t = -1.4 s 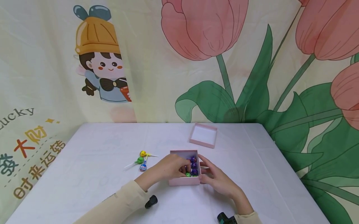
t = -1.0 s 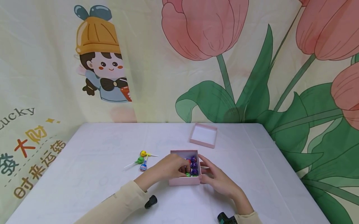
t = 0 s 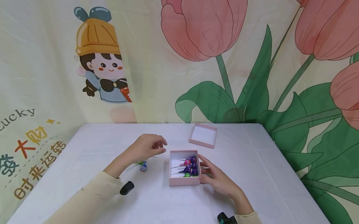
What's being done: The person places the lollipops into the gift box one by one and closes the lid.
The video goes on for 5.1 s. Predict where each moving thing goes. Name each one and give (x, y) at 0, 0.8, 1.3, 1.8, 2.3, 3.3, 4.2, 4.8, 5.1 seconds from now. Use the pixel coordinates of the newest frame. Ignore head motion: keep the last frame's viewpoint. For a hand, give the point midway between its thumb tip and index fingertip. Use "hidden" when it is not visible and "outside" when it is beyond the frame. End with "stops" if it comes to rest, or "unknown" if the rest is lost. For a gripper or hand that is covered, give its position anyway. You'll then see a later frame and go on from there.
yellow lollipop: (144, 154) (145, 155) (145, 154) (147, 149) (153, 148) (156, 148) (165, 144) (184, 150) (186, 153)
left hand: (158, 148) (140, 152) (139, 154) (140, 148) (146, 148) (150, 148) (158, 144) (176, 150) (179, 153)

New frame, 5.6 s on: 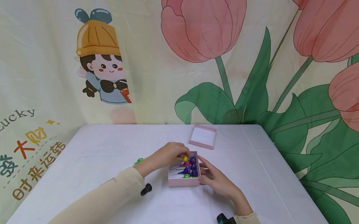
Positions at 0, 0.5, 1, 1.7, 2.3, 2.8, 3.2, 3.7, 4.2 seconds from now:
left hand: (178, 158) (179, 159) (178, 161) (177, 165) (166, 150) (141, 154) (135, 158) (133, 160) (136, 156)

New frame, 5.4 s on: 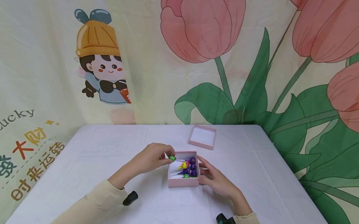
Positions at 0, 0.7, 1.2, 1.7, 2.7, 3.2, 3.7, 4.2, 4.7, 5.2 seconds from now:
green lollipop: (172, 158) (183, 162) (188, 165) (186, 169) stops
left hand: (164, 159) (175, 163) (180, 165) (178, 169) (177, 167) (155, 149) (143, 157) (138, 165) (135, 167) (137, 169)

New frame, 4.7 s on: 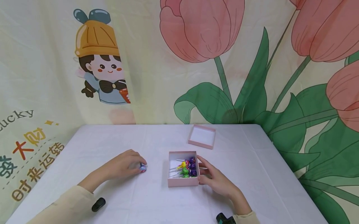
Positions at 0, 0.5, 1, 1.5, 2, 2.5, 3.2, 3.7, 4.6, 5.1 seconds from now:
blue lollipop: (143, 168) (144, 169) (148, 169) (159, 161) (175, 159) (186, 163) (186, 170) (186, 173) (186, 175) (185, 176)
left hand: (135, 166) (137, 169) (140, 169) (152, 161) (167, 159) (177, 163) (177, 171) (177, 173) (177, 174) (176, 169)

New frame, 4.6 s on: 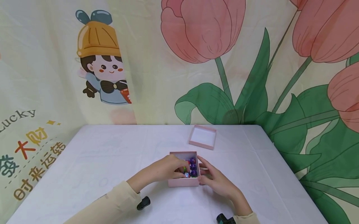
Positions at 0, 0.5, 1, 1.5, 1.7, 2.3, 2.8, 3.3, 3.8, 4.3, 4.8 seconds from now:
pink gift box lid: (203, 138) (203, 138) (203, 138) (203, 138) (202, 138) (202, 138) (198, 138) (194, 138) (188, 136) (183, 134) (181, 137)
left hand: (177, 174) (177, 170) (173, 148) (173, 134) (175, 135) (177, 136) (178, 136) (175, 135) (169, 134) (163, 133) (159, 135)
right hand: (188, 164) (187, 164) (195, 153) (205, 138) (205, 138) (203, 137) (201, 138) (197, 137) (192, 137) (186, 135) (186, 136)

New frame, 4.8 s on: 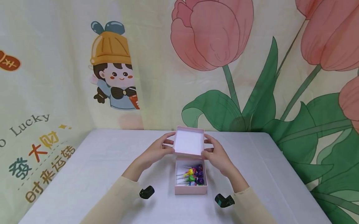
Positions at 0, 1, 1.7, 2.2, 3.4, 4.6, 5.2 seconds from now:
pink gift box lid: (188, 142) (189, 153) (190, 153) (190, 151) (191, 149) (190, 146) (190, 145)
left hand: (167, 141) (167, 150) (166, 150) (168, 146) (167, 142) (168, 145) (167, 145)
right hand: (193, 142) (195, 151) (195, 147) (196, 145) (197, 142) (196, 145) (196, 147)

